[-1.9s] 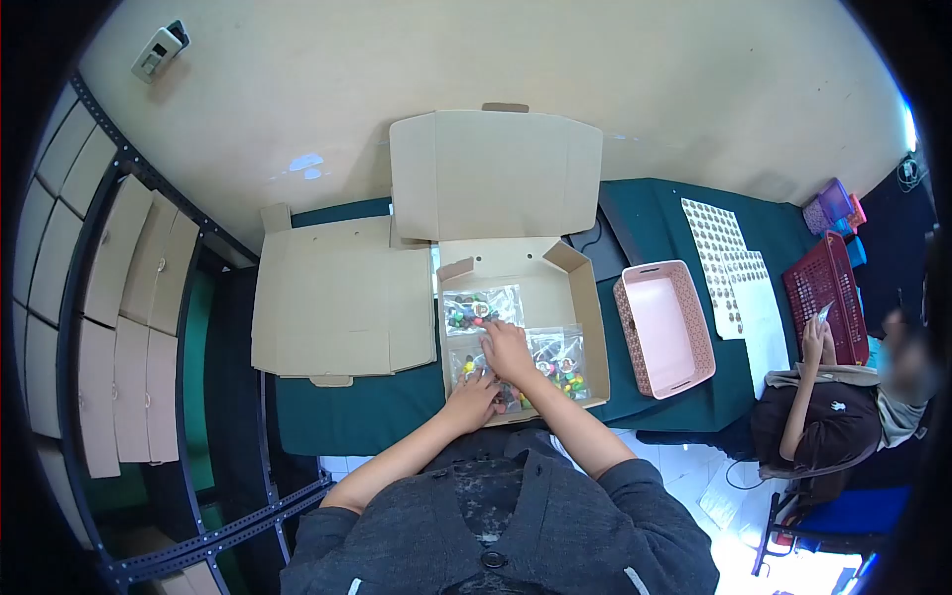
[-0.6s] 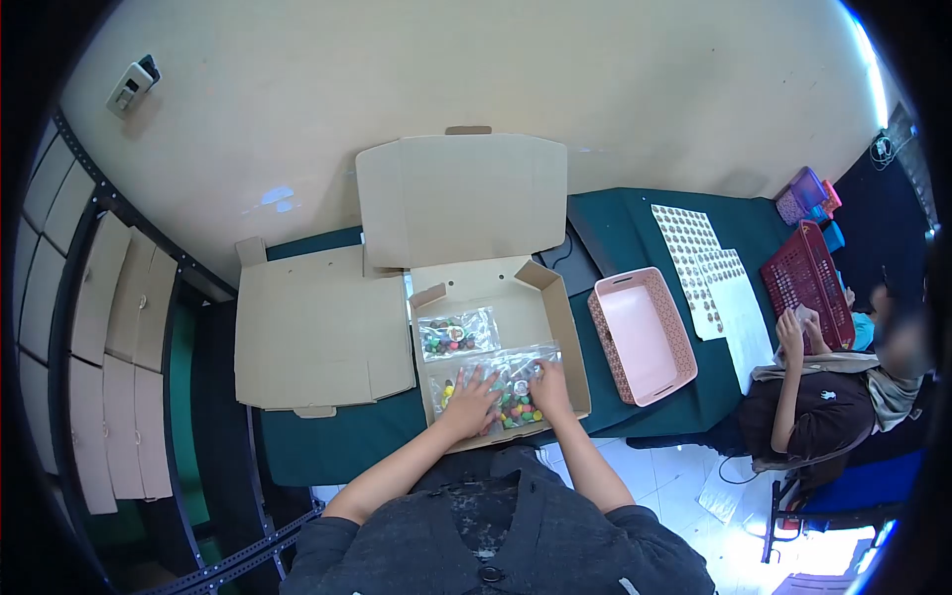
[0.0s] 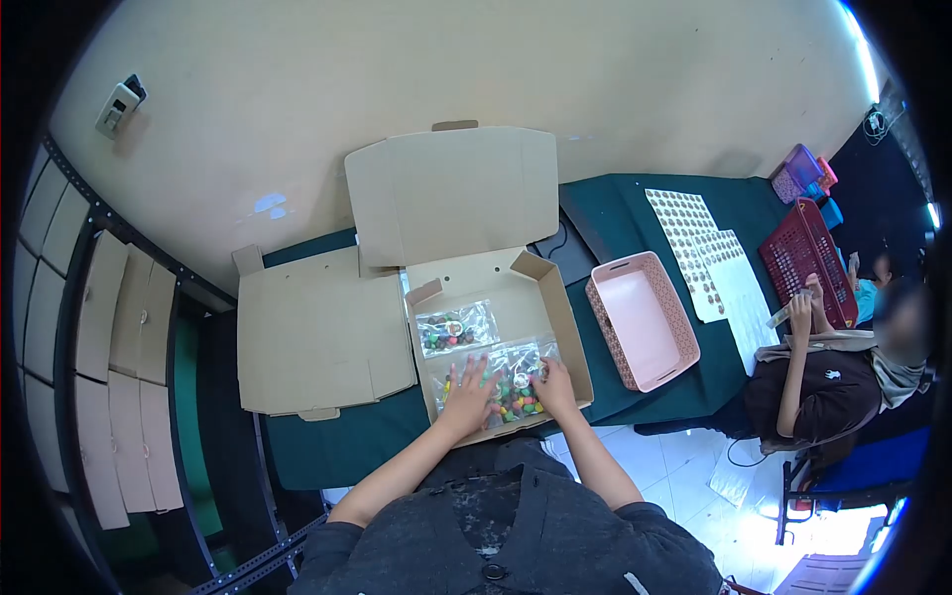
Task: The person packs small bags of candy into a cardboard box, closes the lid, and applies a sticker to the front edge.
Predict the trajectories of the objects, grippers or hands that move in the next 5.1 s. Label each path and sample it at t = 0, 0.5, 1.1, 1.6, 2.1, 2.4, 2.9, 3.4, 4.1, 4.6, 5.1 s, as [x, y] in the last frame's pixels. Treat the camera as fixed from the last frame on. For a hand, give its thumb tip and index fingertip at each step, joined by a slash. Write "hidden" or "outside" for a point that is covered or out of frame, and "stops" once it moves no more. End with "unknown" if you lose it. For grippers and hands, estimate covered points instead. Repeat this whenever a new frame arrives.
clear bag of colorful candy: hidden hidden hidden hidden hidden [669, 327] [669, 327] [648, 334] [477, 312] [306, 394] [264, 400]
clear bag of colorful candy: [513, 387] [486, 393] [494, 390] [491, 391] [490, 394] [488, 386] [492, 395] stops
left hand: [493, 407]/[503, 378] [472, 405]/[473, 377] [482, 403]/[478, 384] [478, 401]/[477, 382] [473, 393]/[471, 371] [477, 400]/[472, 377] [476, 393]/[470, 360] [465, 381]/[451, 344] [471, 365]/[463, 338] [440, 369]/[444, 368] [448, 374]/[455, 363]
right hand: [534, 379]/[544, 362] [484, 396]/[486, 387] [501, 387]/[506, 366] [502, 385]/[506, 376] [498, 387]/[504, 382] [483, 394]/[482, 389] [551, 349]/[546, 342] [642, 350]/[666, 336] [481, 376]/[481, 348] [459, 376]/[454, 366] [472, 370]/[463, 359]

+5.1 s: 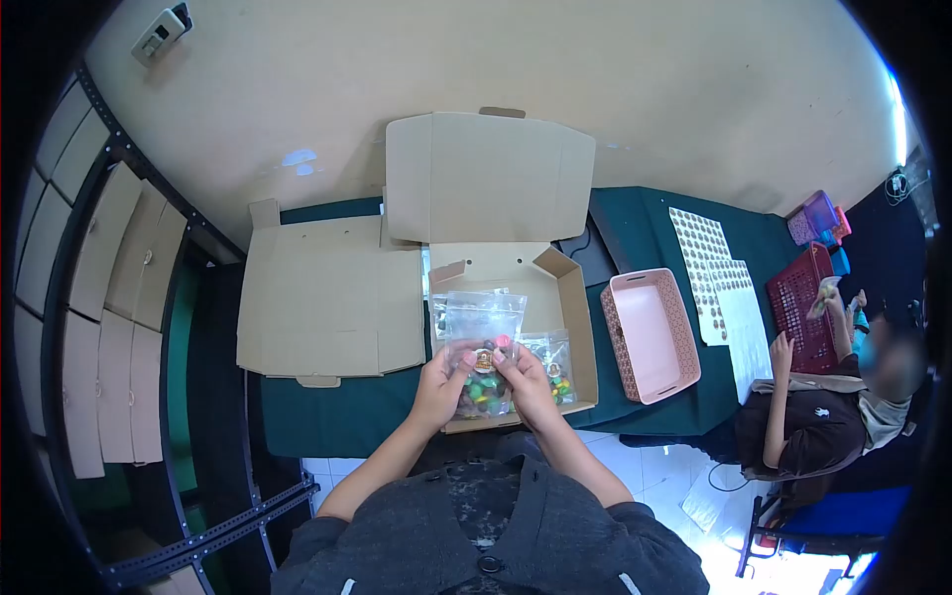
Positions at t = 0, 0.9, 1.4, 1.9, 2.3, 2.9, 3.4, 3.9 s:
clear bag of colorful candy: [482, 354] [508, 393] [539, 395] [533, 382] [544, 367] [542, 392] [604, 434] [586, 456]
left hand: [474, 357]/[480, 346] [495, 372]/[487, 347] [485, 363]/[484, 346] [496, 375]/[487, 347] [477, 358]/[470, 339] [466, 352]/[474, 351] [497, 380]/[481, 335] [474, 381]/[479, 367]
right hand: [497, 355]/[488, 344] [505, 354]/[494, 349] [494, 361]/[490, 357] [503, 352]/[497, 347] [498, 357]/[493, 348] [503, 363]/[493, 363] [492, 371]/[488, 343] [513, 365]/[504, 359]

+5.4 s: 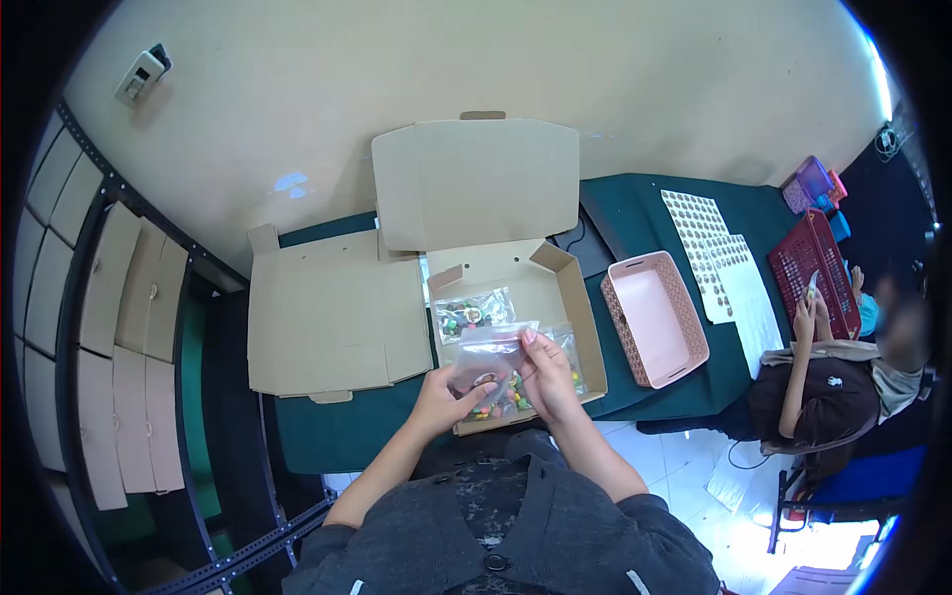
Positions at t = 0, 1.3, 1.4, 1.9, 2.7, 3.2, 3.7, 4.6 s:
clear bag of colorful candy: [489, 366] [473, 357] [475, 358] [476, 371] [471, 386] [471, 374] [473, 393] [428, 367]
left hand: [487, 378]/[484, 354] [464, 363]/[446, 327] [465, 366]/[454, 335] [449, 353]/[429, 316] [470, 354]/[475, 365] [452, 349]/[458, 357] [473, 368]/[478, 367] [386, 327]/[404, 335]
right hand: [529, 336]/[509, 334] [498, 381]/[489, 377] [497, 377]/[487, 371] [506, 378]/[501, 376] [487, 396]/[488, 403] [491, 395]/[487, 381] [475, 384]/[478, 385] [491, 368]/[494, 339]

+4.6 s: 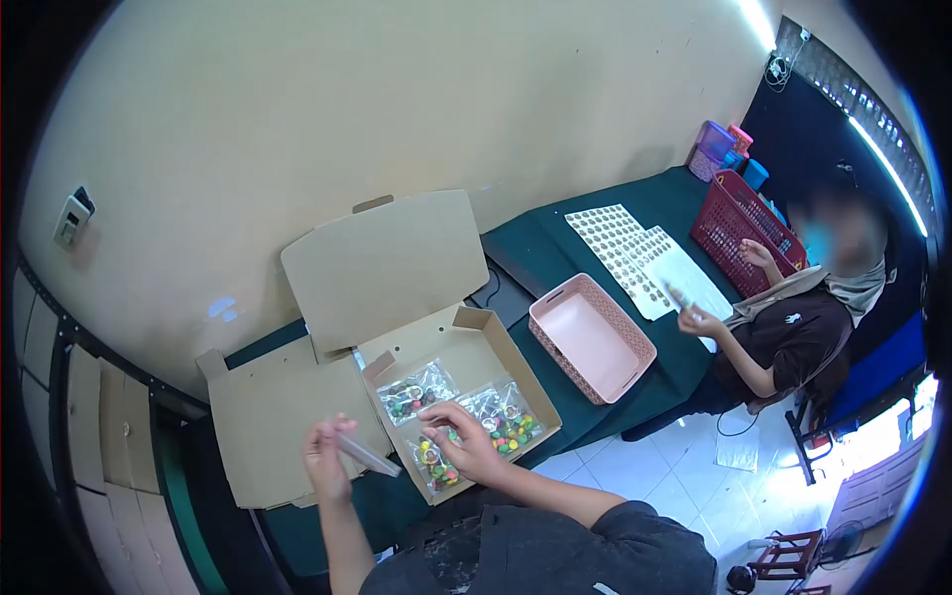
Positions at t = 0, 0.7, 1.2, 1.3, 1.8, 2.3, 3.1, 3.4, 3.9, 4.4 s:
clear bag of colorful candy: [366, 454] [426, 440] [461, 429] [458, 440] [444, 396] [464, 368] stops
clear bag of colorful candy: [680, 297] [680, 297] [680, 297] [680, 297] [680, 297] [680, 297] [600, 347] [546, 318] [405, 415] [393, 427]
left hand: [325, 428]/[344, 430] [392, 451]/[390, 440] [433, 471]/[429, 430] [443, 481]/[454, 447] [414, 433]/[408, 419] [445, 454]/[442, 441] [460, 468]/[439, 451] [448, 444]/[438, 423] [424, 435]/[426, 421] [418, 436]/[422, 428]
right hand: [426, 440]/[422, 414] [440, 434]/[431, 434] [487, 386]/[471, 390] [482, 396]/[468, 400] [473, 384]/[466, 386] [456, 392]/[455, 375] [609, 366]/[618, 355] [558, 353]/[558, 348] [449, 424]/[460, 386] [437, 433]/[428, 428]

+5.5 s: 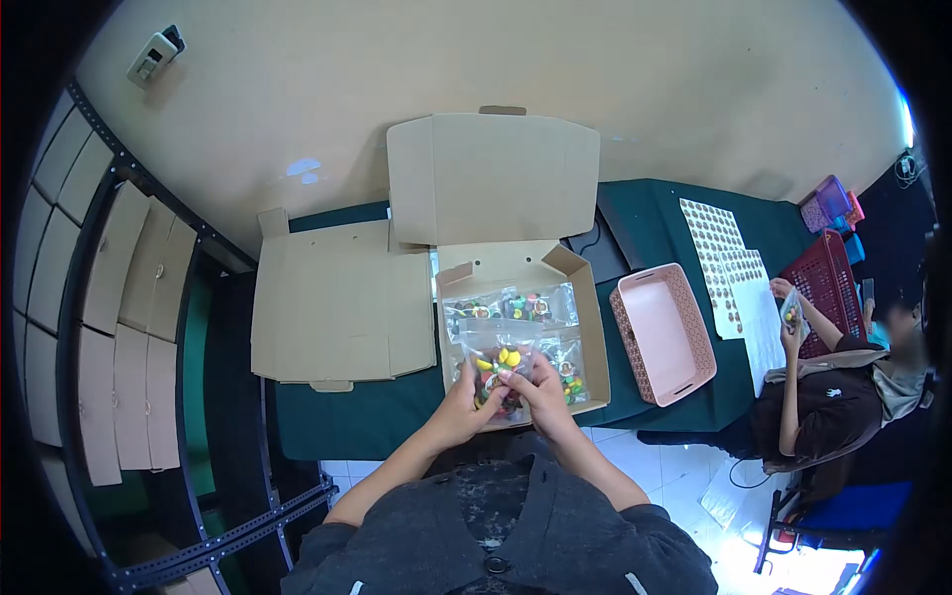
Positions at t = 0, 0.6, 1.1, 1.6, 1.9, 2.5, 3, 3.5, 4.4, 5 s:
clear bag of colorful candy: [500, 373] [495, 359] [491, 364] [490, 374] [495, 377] [489, 387] [503, 356] [503, 379] [494, 366] [502, 405]
left hand: [505, 392]/[489, 352] [503, 387]/[483, 351] [489, 380]/[478, 353] [482, 383]/[478, 361] [498, 403]/[484, 360] [482, 369]/[480, 365] [470, 353]/[459, 322] [494, 368]/[494, 357] [502, 384]/[488, 342] [472, 373]/[478, 366]
right hand: [508, 369]/[506, 349] [505, 361]/[503, 346] [502, 366]/[498, 353] [496, 375]/[495, 355] [503, 373]/[498, 355] [499, 366]/[491, 364] [525, 354]/[513, 338] [509, 358]/[510, 349] [491, 382]/[487, 357] [515, 353]/[501, 358]

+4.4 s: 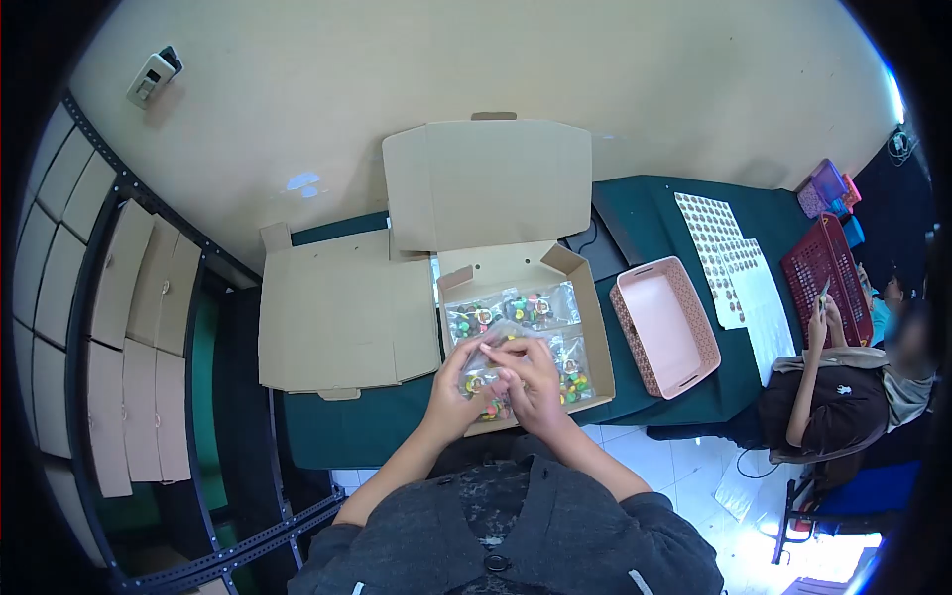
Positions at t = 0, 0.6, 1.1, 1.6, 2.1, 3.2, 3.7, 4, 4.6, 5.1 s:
clear bag of colorful candy: [494, 361] [504, 400] [489, 357] [492, 358] [547, 352] [506, 383] [499, 380] stops
left hand: [503, 380]/[488, 339] [473, 370]/[480, 364] [489, 367]/[492, 349] [491, 372]/[489, 356] [477, 380]/[470, 350] [496, 401]/[499, 375] [502, 412]/[500, 376] [497, 411]/[500, 379] [508, 403]/[519, 381] [509, 408]/[519, 387]
right hand: [492, 379]/[487, 354] [515, 349]/[502, 355] [520, 335]/[519, 314] [502, 358]/[494, 349] [551, 336]/[538, 338] [516, 383]/[523, 375] [522, 383]/[522, 376] [541, 380]/[546, 374] [572, 369]/[569, 365] [561, 375]/[562, 365]

